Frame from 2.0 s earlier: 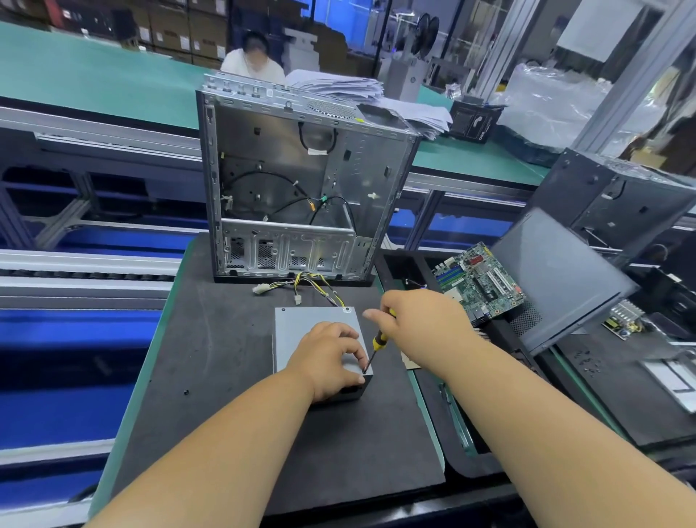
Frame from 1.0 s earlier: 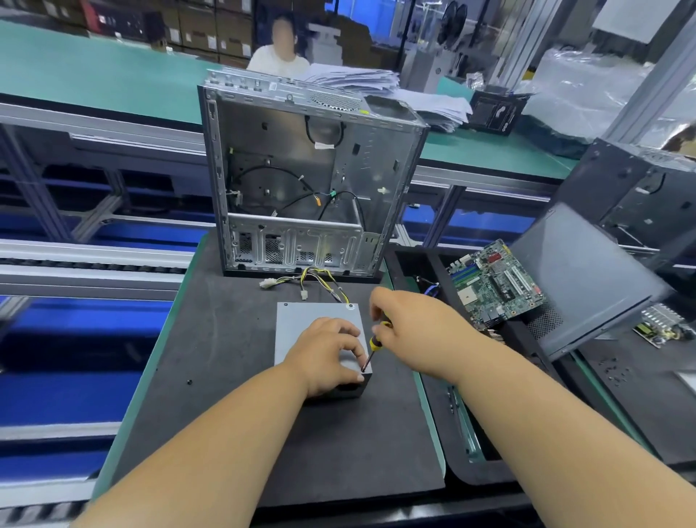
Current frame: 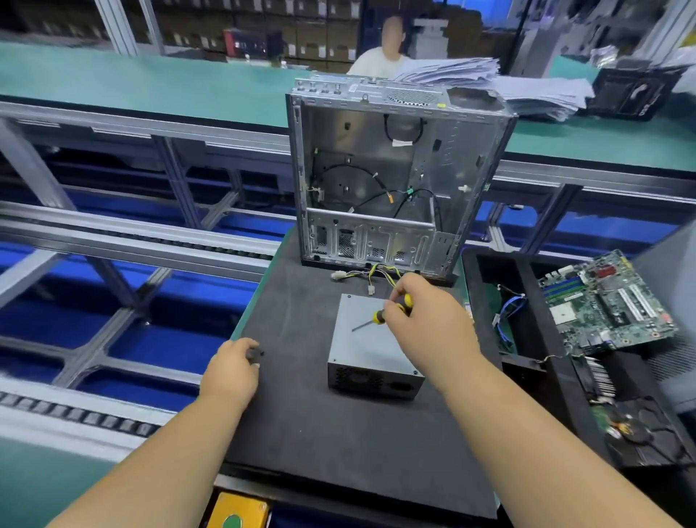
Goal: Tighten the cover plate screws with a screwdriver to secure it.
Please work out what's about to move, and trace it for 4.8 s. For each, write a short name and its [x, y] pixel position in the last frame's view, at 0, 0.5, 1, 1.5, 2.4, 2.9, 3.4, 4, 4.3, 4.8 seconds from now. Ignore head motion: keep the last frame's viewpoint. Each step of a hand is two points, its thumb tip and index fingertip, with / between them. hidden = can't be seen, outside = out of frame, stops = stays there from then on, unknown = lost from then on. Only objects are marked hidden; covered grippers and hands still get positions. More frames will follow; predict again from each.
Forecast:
yellow and black screwdriver: [381, 317] [391, 309] [436, 294] [481, 325] [388, 302] [354, 329] [346, 328] [342, 325] [341, 329] [334, 340]
small dark screw: [260, 354] [308, 331] [373, 301] [409, 329] [338, 311] [331, 355] [329, 358] [331, 359] [331, 358] hidden
left hand: [255, 362]/[256, 344] [268, 340]/[269, 344] [363, 314]/[364, 311] [396, 328]/[399, 324] [331, 313]/[339, 305] [325, 366]/[339, 349] [335, 363]/[335, 358] [340, 359]/[333, 354] [336, 360]/[333, 359] [334, 363]/[332, 359]
right hand: [394, 305]/[395, 306] [401, 299]/[406, 301] [459, 283]/[463, 290] [505, 309]/[510, 317] [411, 280]/[414, 295] [359, 307]/[363, 311] [347, 305]/[353, 308] [345, 306]/[345, 301] [338, 287]/[360, 305] [337, 296]/[344, 293]

